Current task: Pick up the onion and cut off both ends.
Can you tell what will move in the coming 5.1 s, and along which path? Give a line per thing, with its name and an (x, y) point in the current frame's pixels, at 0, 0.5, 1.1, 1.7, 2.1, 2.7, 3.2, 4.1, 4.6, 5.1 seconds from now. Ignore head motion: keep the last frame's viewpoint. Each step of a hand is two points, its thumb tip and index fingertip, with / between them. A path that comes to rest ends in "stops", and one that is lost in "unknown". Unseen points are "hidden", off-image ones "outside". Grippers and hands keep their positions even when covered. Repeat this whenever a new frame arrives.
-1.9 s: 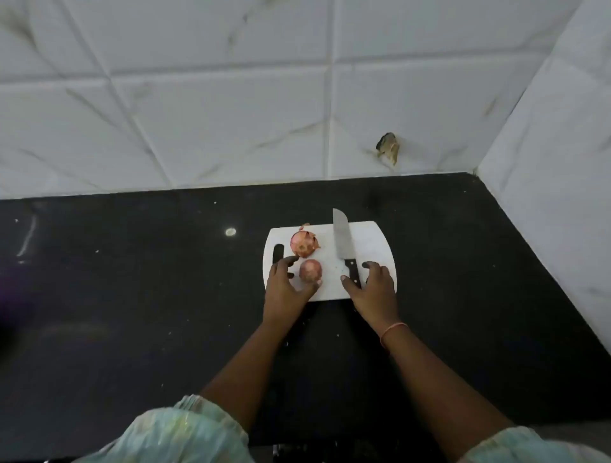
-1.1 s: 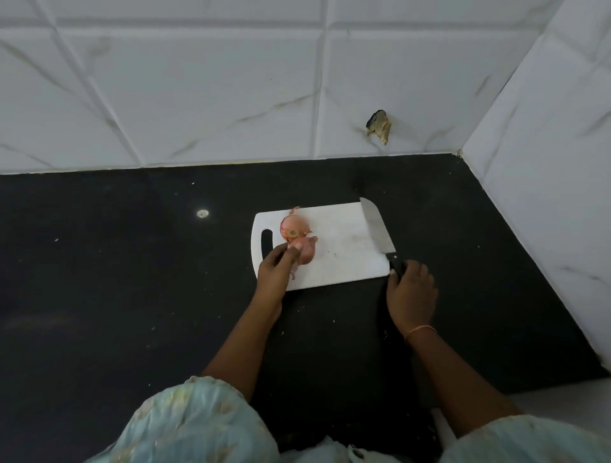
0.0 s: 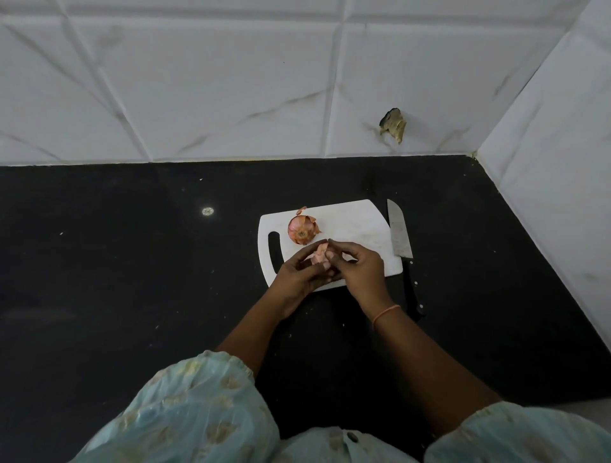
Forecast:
small red onion: (323, 256) (327, 254) (321, 258) (355, 237) (349, 237) (346, 239) (349, 243) stops
left hand: (328, 268)/(328, 246) (328, 262)/(327, 247) (333, 265)/(330, 246) (360, 241)/(359, 231) (354, 248)/(349, 235) (356, 245)/(348, 231) (360, 255)/(352, 234) (362, 260)/(354, 234) (358, 251)/(345, 234) (344, 235)/(351, 239)
right hand: (331, 252)/(331, 242) (321, 253)/(325, 233) (337, 240)/(327, 248) (447, 253)/(449, 239) (359, 243)/(358, 229) (410, 235)/(404, 235) (347, 236)/(349, 229) (354, 240)/(360, 228) (401, 236)/(399, 234) (349, 252)/(347, 229)

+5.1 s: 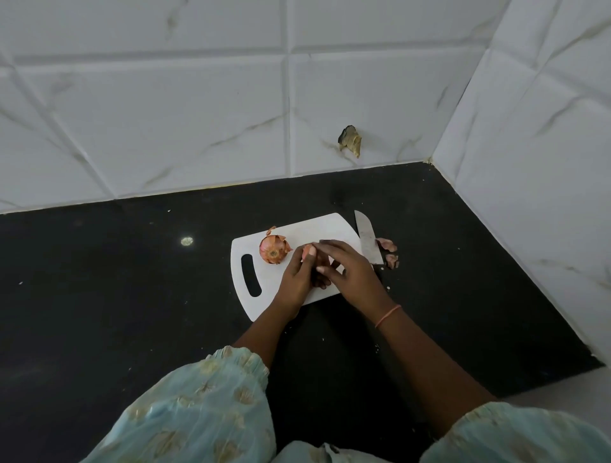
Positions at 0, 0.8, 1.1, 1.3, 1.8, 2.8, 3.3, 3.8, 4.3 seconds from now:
small red onion: (318, 261) (316, 257) (316, 260) (315, 260) (315, 260) (308, 263) (310, 263) (319, 258) (328, 252)
kitchen knife with black handle: (374, 257) (374, 257) (374, 257) (374, 257) (374, 257) (374, 257) (374, 257) (387, 252) (379, 237)
left hand: (313, 249)/(322, 253) (304, 244)/(328, 256) (303, 246)/(328, 262) (303, 245)/(328, 265) (313, 247)/(320, 258) (307, 254)/(304, 246) (310, 257)/(314, 253) (314, 247)/(317, 247) (331, 265)/(330, 241)
right hand: (320, 266)/(315, 244) (313, 264)/(312, 245) (312, 267)/(308, 250) (312, 259)/(309, 256) (403, 244)/(396, 254) (382, 288)/(382, 287) (417, 257)/(411, 250) (384, 275)/(390, 274) (371, 257)/(376, 255)

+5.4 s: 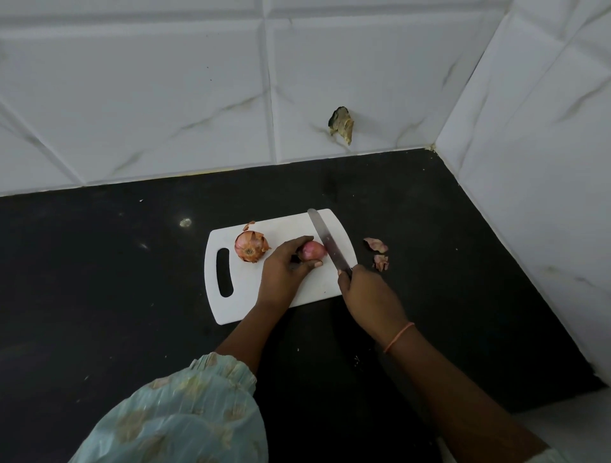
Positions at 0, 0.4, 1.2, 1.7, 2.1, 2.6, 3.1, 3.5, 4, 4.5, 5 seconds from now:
kitchen knife with black handle: (340, 260) (340, 257) (335, 258) (336, 267) (337, 268) (349, 267) (372, 246) (371, 247) (354, 262) (338, 263) (338, 257)
right hand: (340, 267)/(347, 281) (341, 265)/(346, 281) (335, 266)/(341, 280) (340, 279)/(349, 283) (344, 280)/(350, 283) (352, 272)/(361, 281) (372, 255)/(379, 251) (372, 255)/(378, 258) (355, 268)/(362, 281) (339, 272)/(345, 285) (340, 268)/(345, 282)

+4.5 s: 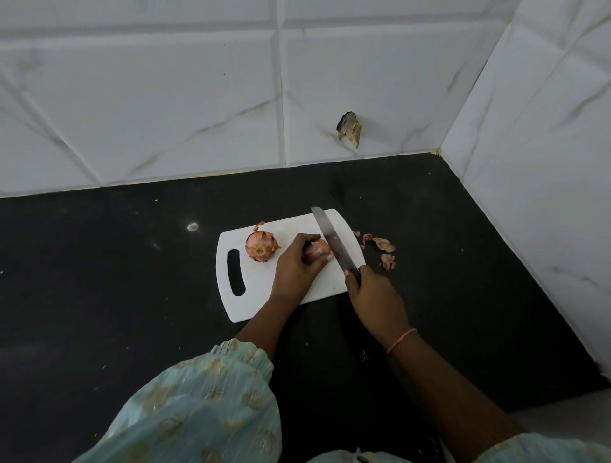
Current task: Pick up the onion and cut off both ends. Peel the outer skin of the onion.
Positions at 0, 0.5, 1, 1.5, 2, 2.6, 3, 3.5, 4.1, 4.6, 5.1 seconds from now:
small red onion: (318, 250) (319, 250) (321, 250) (323, 250) (323, 250) (320, 249) (303, 238) (306, 244) (306, 244) (310, 245) (311, 248)
kitchen knife with black handle: (346, 261) (346, 255) (345, 255) (339, 252) (346, 269) (347, 268) (346, 266) (351, 224) (316, 221) stops
onion root end piece: hidden hidden hidden hidden (336, 251) (336, 251) (336, 251) (336, 251) (336, 251) (383, 249) (392, 242)
left hand: (329, 256)/(319, 237) (327, 258)/(317, 241) (329, 259)/(317, 236) (330, 262)/(320, 238) (332, 262)/(319, 239) (329, 255)/(316, 231) (301, 240)/(296, 221) (304, 236)/(306, 233) (300, 235)/(308, 234) (306, 238)/(312, 234) (302, 238)/(306, 239)
right hand: (347, 269)/(353, 282) (348, 266)/(352, 279) (348, 264)/(354, 275) (348, 263)/(352, 262) (347, 278)/(356, 281) (347, 276)/(356, 283) (348, 275)/(353, 287) (357, 242)/(363, 236) (337, 224)/(333, 212) (385, 252)/(380, 242) (317, 247)/(319, 242)

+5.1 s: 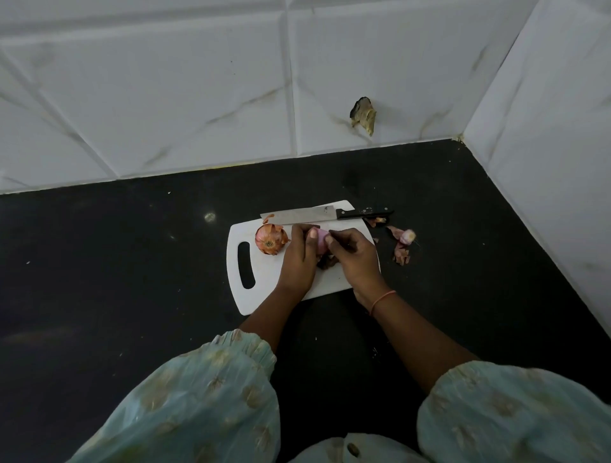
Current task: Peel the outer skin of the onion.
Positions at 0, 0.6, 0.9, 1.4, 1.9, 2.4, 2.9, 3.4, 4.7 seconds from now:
small red onion: (321, 242) (324, 243) (352, 240) (406, 220) (352, 228) (355, 233) (358, 234) (366, 225) (448, 233)
left hand: (312, 231)/(317, 232) (311, 230)/(321, 233) (330, 230)/(337, 225) (385, 238)/(391, 213) (341, 226)/(352, 216) (346, 222)/(358, 216) (348, 209)/(360, 210) (350, 208)/(376, 207) (422, 221)/(426, 219)
right hand: (328, 240)/(329, 235) (331, 241)/(334, 235) (356, 238)/(354, 229) (412, 221)/(409, 222) (354, 222)/(356, 226) (357, 221)/(353, 223) (362, 222)/(353, 223) (376, 209)/(360, 220) (467, 227)/(429, 222)

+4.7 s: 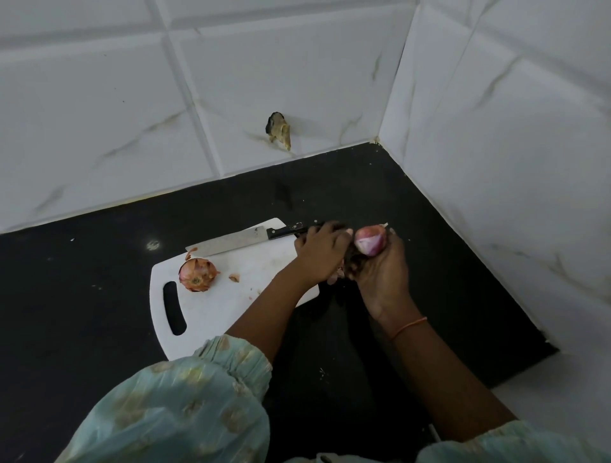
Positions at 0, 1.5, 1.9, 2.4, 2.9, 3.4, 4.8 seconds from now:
small red onion: (370, 240) (273, 250) (269, 243) (268, 247) (272, 249) (270, 251) (266, 251)
left hand: (347, 231)/(352, 227) (270, 252)/(273, 235) (273, 250)/(264, 230) (281, 264)/(260, 241) (280, 258)/(272, 229) (258, 242)/(271, 240) (255, 248)/(275, 228)
right hand: (386, 231)/(352, 232) (287, 244)/(282, 231) (282, 246)/(281, 233) (278, 249)/(278, 239) (284, 247)/(284, 241) (290, 254)/(288, 246) (281, 255)/(280, 254)

